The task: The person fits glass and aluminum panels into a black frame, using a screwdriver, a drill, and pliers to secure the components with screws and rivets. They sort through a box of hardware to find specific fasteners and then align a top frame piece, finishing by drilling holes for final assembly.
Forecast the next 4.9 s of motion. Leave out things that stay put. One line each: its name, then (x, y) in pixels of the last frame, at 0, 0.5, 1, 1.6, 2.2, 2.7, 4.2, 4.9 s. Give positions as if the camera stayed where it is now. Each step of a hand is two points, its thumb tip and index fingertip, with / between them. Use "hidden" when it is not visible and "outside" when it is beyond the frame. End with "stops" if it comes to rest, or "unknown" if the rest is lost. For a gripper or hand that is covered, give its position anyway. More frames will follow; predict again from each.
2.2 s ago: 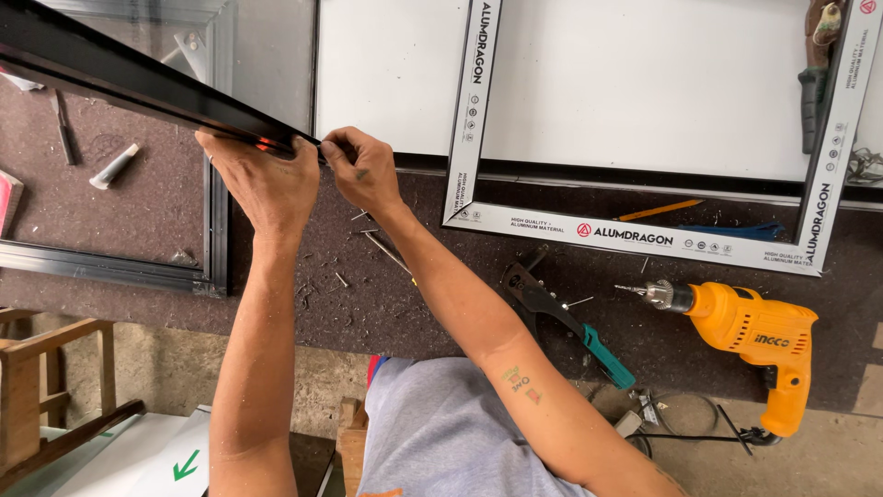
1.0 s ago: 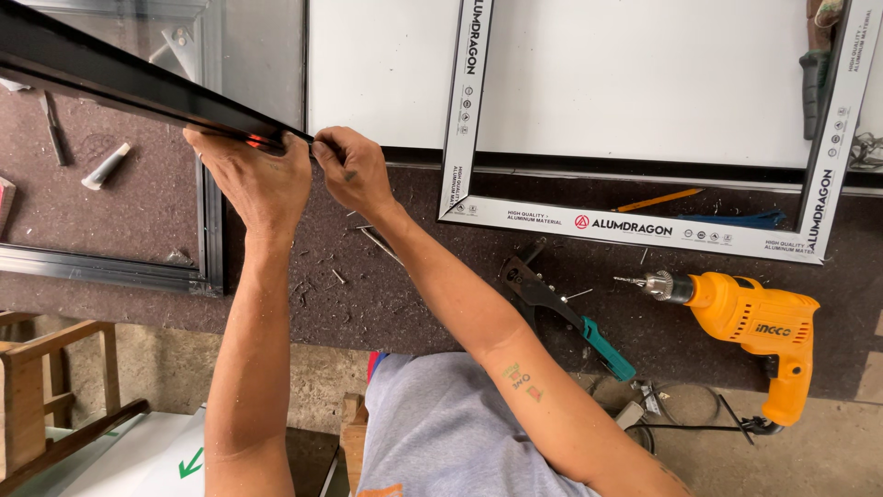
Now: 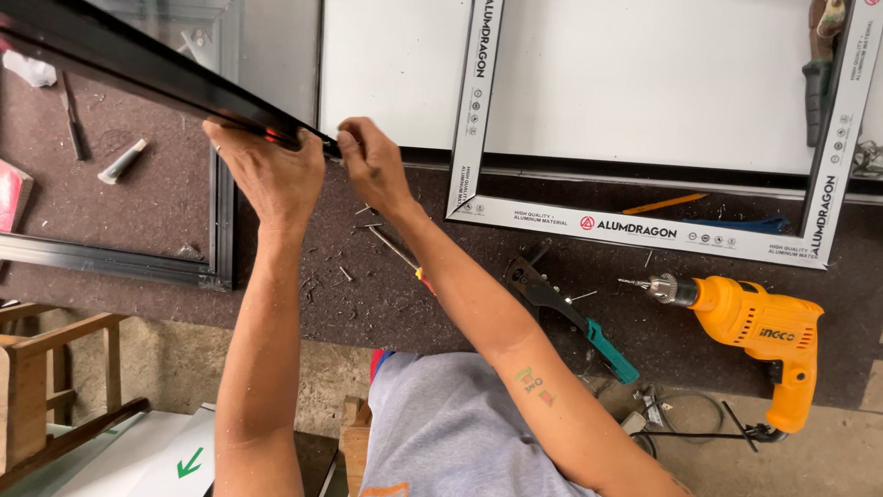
red and yellow screwdriver: (418, 272) (418, 272) (418, 272) (418, 272) (418, 272) (418, 272) (389, 182) (370, 180)
left hand: (294, 135)/(228, 111) (297, 141)/(235, 112) (303, 139)/(230, 106) (303, 139)/(239, 116) (299, 141)/(234, 114) (299, 132)/(233, 104) (350, 153)/(348, 135) (349, 142)/(346, 126)
right hand: (336, 135)/(337, 140) (334, 138)/(337, 145) (342, 147)/(347, 139) (330, 133)/(340, 151) (331, 131)/(338, 143) (330, 122)/(337, 135) (455, 182)/(446, 150) (452, 179)/(444, 146)

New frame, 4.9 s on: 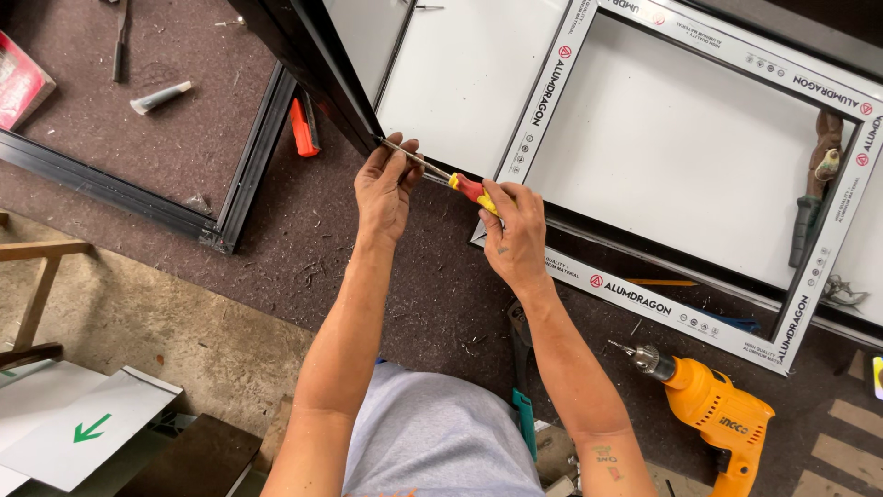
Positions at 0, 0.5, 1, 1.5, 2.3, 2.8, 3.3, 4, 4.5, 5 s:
red and yellow screwdriver: (458, 182) (453, 183) (455, 184) (458, 178) (463, 170) (467, 169) (465, 167) (479, 185) (411, 273) (420, 282)
left hand: (400, 151)/(401, 136) (415, 154)/(416, 149) (414, 145)/(413, 156) (408, 151)/(415, 143) (410, 157)/(409, 149) (358, 130)/(272, 100) (360, 114)/(294, 73) (371, 133)/(266, 79) (360, 104)/(373, 74) (363, 154)/(367, 131)
right hand: (482, 211)/(486, 180) (498, 197)/(505, 178) (480, 212)/(497, 182) (501, 192)/(495, 187) (504, 183)/(498, 183) (489, 194)/(513, 172) (486, 190)/(503, 174) (517, 200)/(502, 210) (428, 295)/(438, 277) (407, 320)/(422, 283)

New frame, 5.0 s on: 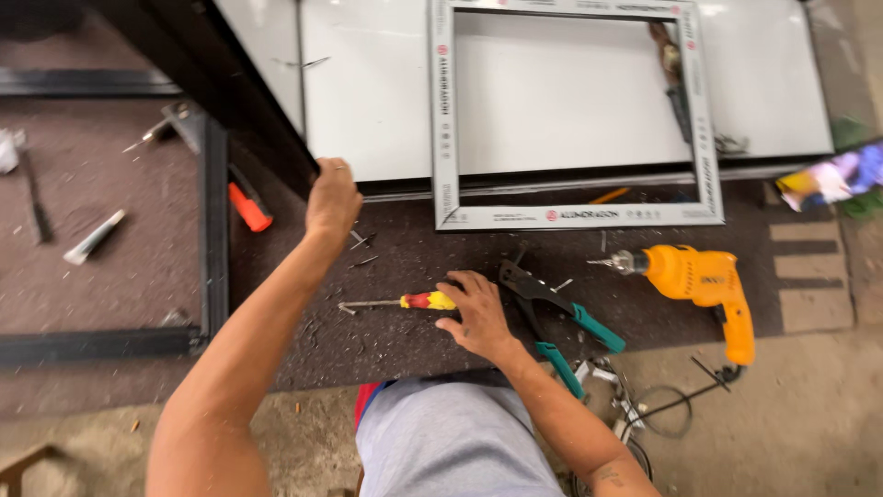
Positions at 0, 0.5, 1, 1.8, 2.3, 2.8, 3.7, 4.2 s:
aluminum panel frame with white ALUMDRAGON film: (571, 108) (571, 108) (608, 117) (603, 124) (599, 226) (601, 167) (593, 109) (581, 100)
left hand: (340, 207)/(335, 188) (365, 201)/(372, 168) (503, 185)/(462, 143) (498, 184)/(464, 148) (441, 333)/(393, 299) (408, 260)/(352, 243) (410, 203)/(361, 185) (400, 193)/(350, 169)
right hand: (441, 326)/(441, 287) (516, 313)/(537, 291) (611, 325)/(624, 313) (728, 210)/(749, 196) (698, 320)/(712, 306) (671, 252)/(711, 234) (671, 211)/(703, 193) (662, 204)/(700, 178)

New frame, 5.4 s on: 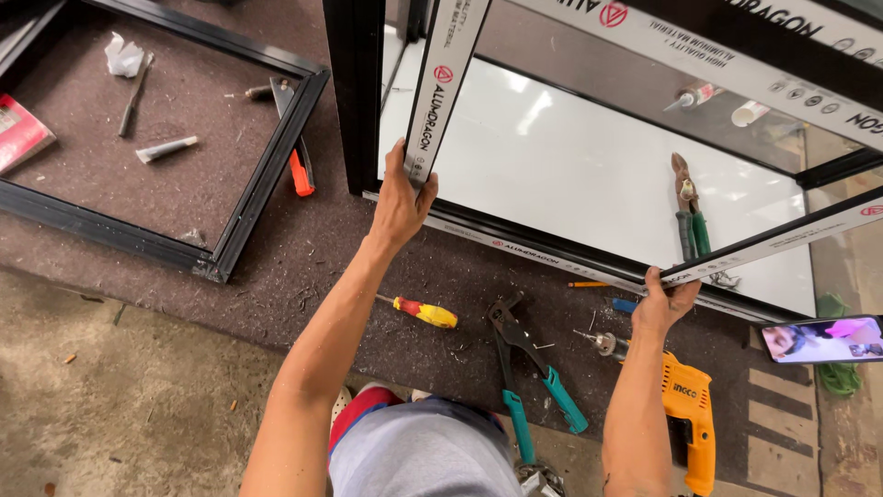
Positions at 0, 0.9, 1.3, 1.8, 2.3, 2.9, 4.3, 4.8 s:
aluminum panel frame with white ALUMDRAGON film: (621, 159) (591, 119) (583, 135) (568, 138) (556, 160) (564, 155) (618, 128) (629, 130)
left hand: (433, 176)/(398, 140) (429, 142)/(400, 93) (435, 155)/(408, 111) (436, 178)/(414, 151) (425, 220)/(412, 170) (421, 209)/(412, 172) (405, 187)/(408, 146) (406, 184)/(409, 149)
right hand: (652, 269)/(685, 259) (648, 245)/(673, 243) (643, 262)/(692, 243) (637, 275)/(669, 259) (641, 269)/(670, 265) (644, 273)/(672, 264) (642, 251)/(676, 239) (628, 252)/(663, 240)

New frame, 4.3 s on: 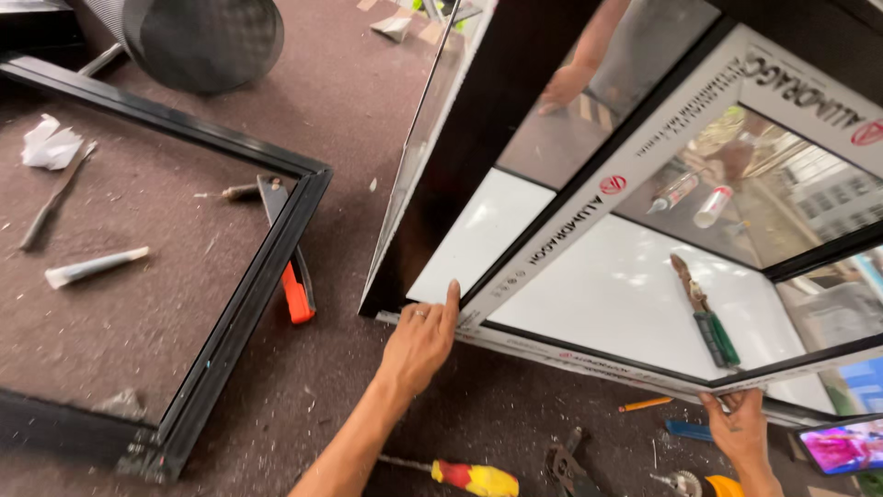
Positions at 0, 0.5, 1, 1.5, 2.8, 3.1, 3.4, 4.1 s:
aluminum panel frame with white ALUMDRAGON film: (690, 262) (705, 266) (700, 267) (722, 293) (633, 274) (618, 284) (615, 274) (630, 266)
left hand: (439, 328)/(451, 281) (440, 324)/(451, 284) (444, 334)/(449, 297) (458, 344)/(468, 307) (449, 352)/(442, 315) (455, 353)/(451, 318) (444, 348)/(440, 322) (445, 350)/(445, 327)
right hand: (701, 386)/(734, 371) (685, 387)/(720, 372) (692, 406)/(722, 390) (694, 405)/(728, 385) (711, 418)/(743, 400) (710, 411)/(743, 394) (701, 407)/(729, 398) (691, 403)/(722, 397)

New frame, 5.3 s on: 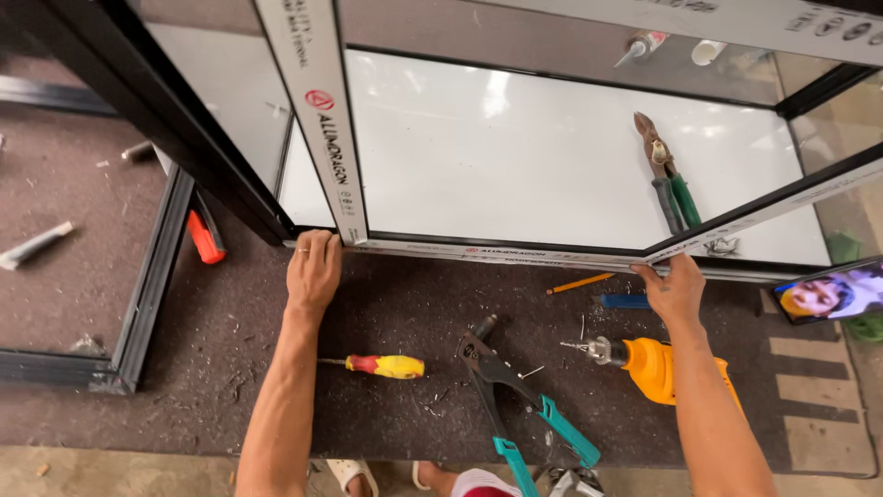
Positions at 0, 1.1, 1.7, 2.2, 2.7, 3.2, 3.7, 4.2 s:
aluminum panel frame with white ALUMDRAGON film: (566, 131) (562, 116) (547, 115) (532, 132) (524, 132) (521, 130) (522, 129) (539, 116)
left hand: (339, 243)/(337, 233) (344, 239)/(332, 214) (351, 227)/(336, 226) (353, 234)/(332, 247) (350, 235)/(331, 247) (356, 231)/(335, 241) (356, 233)/(338, 236) (348, 231)/(338, 229)
right hand: (634, 263)/(656, 246) (647, 265)/(666, 254) (654, 260)/(674, 255) (658, 258)/(665, 241) (656, 255)/(664, 243) (652, 252)/(662, 242) stops

